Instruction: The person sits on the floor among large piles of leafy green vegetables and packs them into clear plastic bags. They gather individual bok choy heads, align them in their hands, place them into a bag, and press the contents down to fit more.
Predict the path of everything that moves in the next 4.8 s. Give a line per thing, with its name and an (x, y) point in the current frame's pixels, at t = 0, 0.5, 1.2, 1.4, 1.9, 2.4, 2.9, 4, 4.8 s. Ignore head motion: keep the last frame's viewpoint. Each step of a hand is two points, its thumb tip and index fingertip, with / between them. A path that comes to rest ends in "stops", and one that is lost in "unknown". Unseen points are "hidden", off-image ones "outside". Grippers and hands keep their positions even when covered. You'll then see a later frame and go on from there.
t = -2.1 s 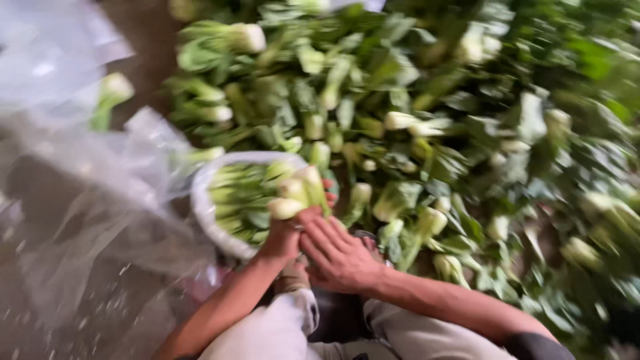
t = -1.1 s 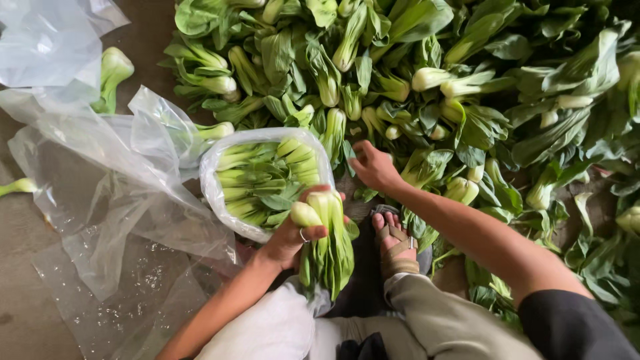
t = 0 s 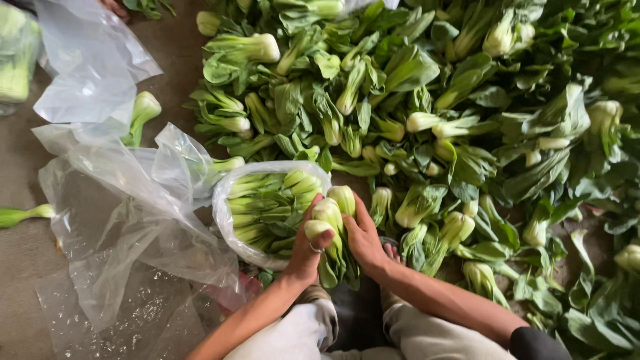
clear plastic bag of bok choy: (270, 212) (270, 212) (270, 212) (270, 212) (270, 212) (270, 212) (270, 212) (279, 214) (287, 212)
bunch of bok choy: (328, 230) (339, 216) (315, 207) (299, 224) (317, 229) (336, 225) (359, 228) (301, 201) (320, 208)
bok choy head: (342, 201) (350, 192) (333, 196) (319, 198) (339, 199) (346, 201) (365, 208) (298, 184) hidden
bok choy head: (423, 122) (423, 122) (423, 122) (423, 122) (415, 133) (363, 193) (362, 190) (297, 171) hidden
left hand: (328, 236)/(320, 197) (361, 254)/(319, 190) (325, 217)/(317, 196) (296, 236)/(300, 207) (330, 259)/(313, 201) (359, 268)/(323, 195) (383, 270)/(348, 200) (285, 216)/(300, 169) (306, 214)/(323, 180)
right hand: (344, 216)/(345, 192) (360, 217)/(359, 187) (345, 213)/(345, 188) (389, 174)/(401, 155) (407, 135)/(425, 118) (365, 203)/(356, 183) (386, 200)/(353, 198) (328, 178)/(328, 171) (340, 179)/(344, 169)

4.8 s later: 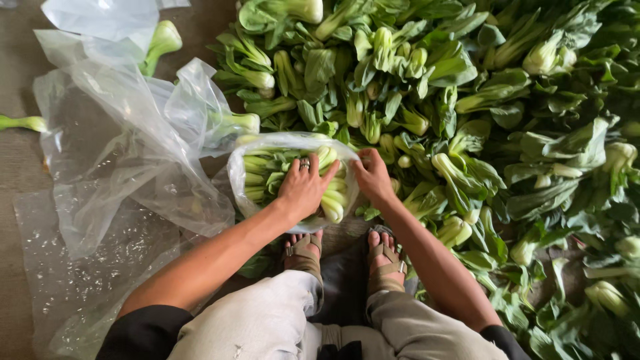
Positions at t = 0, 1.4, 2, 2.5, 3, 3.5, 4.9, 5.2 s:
clear plastic bag of bok choy: (292, 182) (292, 178) (293, 178) (294, 179) (296, 173) (298, 170) (297, 171) (282, 158)
bunch of bok choy: (328, 185) (324, 175) (314, 169) (316, 186) (316, 180) (315, 179) (307, 162) (301, 152)
left hand: (312, 188)/(337, 158) (325, 204)/(327, 183) (334, 197)/(335, 186) (328, 148)/(308, 122) (306, 134)/(314, 115) (312, 139)/(312, 128) (337, 203)/(347, 184) (318, 199)/(328, 182)
right hand: (352, 161)/(357, 152) (353, 182)/(347, 182) (350, 185)/(351, 188) (351, 185)/(351, 186) (352, 184)/(352, 186) (349, 181)/(352, 181) (349, 182)/(357, 164) (334, 172)/(329, 167)

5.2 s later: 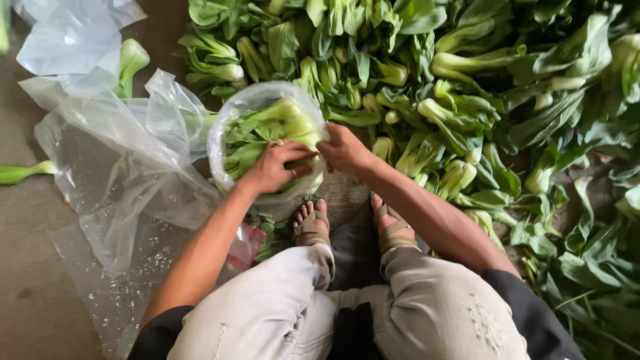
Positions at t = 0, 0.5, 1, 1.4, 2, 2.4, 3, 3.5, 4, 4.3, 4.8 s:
clear plastic bag of bok choy: (267, 143) (276, 154) (276, 146) (276, 149) (283, 149) (279, 153) (282, 151) (283, 145) (287, 148) (287, 148) (298, 153)
bunch of bok choy: (282, 132) (291, 146) (293, 143) (294, 145) (296, 144) (294, 149) (299, 154) (304, 150) (297, 148) (304, 158) (304, 158)
left hand: (308, 174)/(314, 155) (318, 197)/(330, 178) (282, 174)/(315, 153) (287, 184)/(315, 157) (308, 160)/(303, 127) (302, 174)/(304, 137) (290, 120)/(287, 103) (297, 123)/(305, 108) (295, 155)/(292, 147) (238, 143)/(219, 143) (226, 159)/(224, 151)
right hand: (319, 144)/(315, 140) (329, 160)/(326, 147) (332, 149)/(325, 142) (326, 154)/(327, 143) (331, 143)/(324, 141) (327, 156)/(316, 146) (322, 121)/(331, 117) (326, 108)/(327, 108) (333, 136)/(333, 143) (341, 146)/(344, 147) (367, 144)/(364, 149)

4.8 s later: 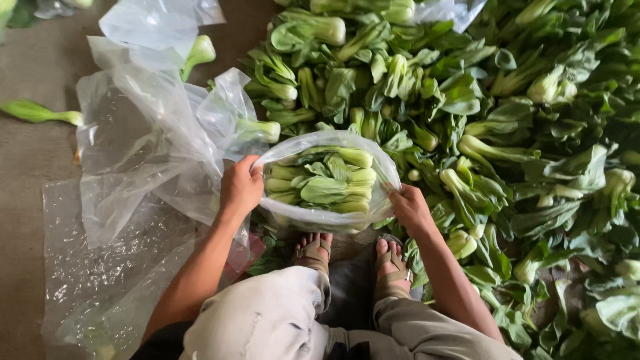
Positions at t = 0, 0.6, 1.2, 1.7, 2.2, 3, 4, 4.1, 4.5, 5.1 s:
clear plastic bag of bok choy: (324, 182) (328, 187) (310, 186) (323, 183) (313, 187) (308, 188) (323, 187) (327, 186) (322, 189) (322, 189)
bunch of bok choy: hidden hidden hidden hidden hidden hidden (455, 190) (450, 185) (455, 183) (412, 247)
left hand: (259, 167)/(260, 159) (306, 157)/(296, 137) (359, 209)/(357, 178) (363, 190)/(365, 167) (348, 215)/(324, 211) (330, 211)/(310, 216) (303, 245)/(314, 238) (311, 254)/(327, 234) (469, 235)/(447, 202) (424, 237)/(423, 242)
right hand: (386, 194)/(381, 198) (368, 178)/(382, 173) (356, 188)/(362, 189) (382, 164)/(387, 161) (410, 217)/(397, 209) (403, 212)/(388, 195) (456, 214)/(465, 198) (439, 200)/(456, 176) (445, 197)/(460, 184) (464, 304)/(461, 314)

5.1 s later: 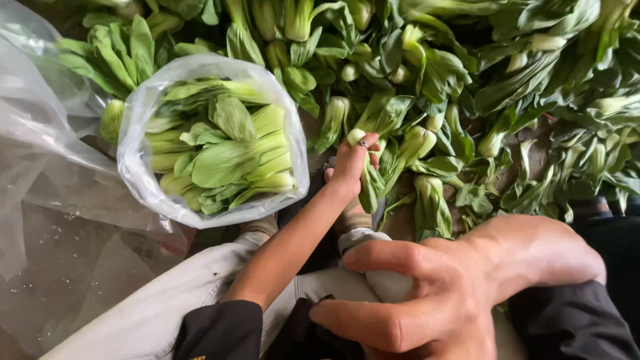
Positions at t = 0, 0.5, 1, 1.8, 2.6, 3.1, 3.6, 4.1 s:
bunch of bok choy: (362, 152) (348, 125) (334, 127) (378, 146) (388, 150) (383, 151) (431, 197) (410, 159)
left hand: (374, 136)/(374, 140) (369, 120)/(363, 113) (353, 118)/(343, 103) (394, 160)/(383, 134) (397, 180)/(385, 139) (408, 168)/(390, 131) (435, 203)/(450, 185) (437, 175)/(420, 144)
right hand: (379, 331)/(380, 334) (358, 68)/(346, 50) (314, 38)/(306, 3) (391, 163)/(395, 130) (404, 164)/(413, 137) (397, 167)/(407, 140) (390, 182)/(385, 158) (311, 106)/(351, 89)

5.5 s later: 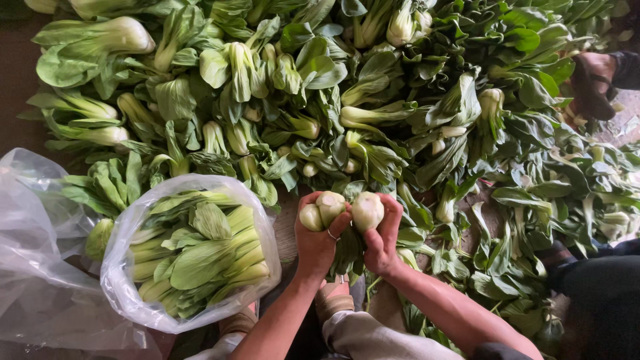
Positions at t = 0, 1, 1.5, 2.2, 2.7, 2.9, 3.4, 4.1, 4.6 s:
bunch of bok choy: (338, 214) (353, 230) (342, 216) (359, 248) (327, 210) (317, 214) (320, 209) (303, 200) (300, 189)
bok choy head: (257, 179) (257, 179) (257, 179) (260, 176) (362, 183) (350, 188) (349, 189) (333, 190) (411, 157)
left hand: (347, 217)/(327, 196) (372, 249)/(349, 206) (367, 225)/(356, 209) (384, 268)/(375, 234) (350, 233)/(329, 178) (340, 237)/(333, 207) (333, 231)/(328, 193) (303, 215)/(313, 198) (323, 208)/(323, 191)
right hand: (369, 230)/(379, 195) (378, 242)/(385, 199) (374, 212)/(354, 193) (268, 189)/(280, 177) (368, 207)/(365, 190) (356, 222)/(349, 202) (367, 179)/(343, 161) (327, 197)/(313, 206) (390, 163)/(394, 152)

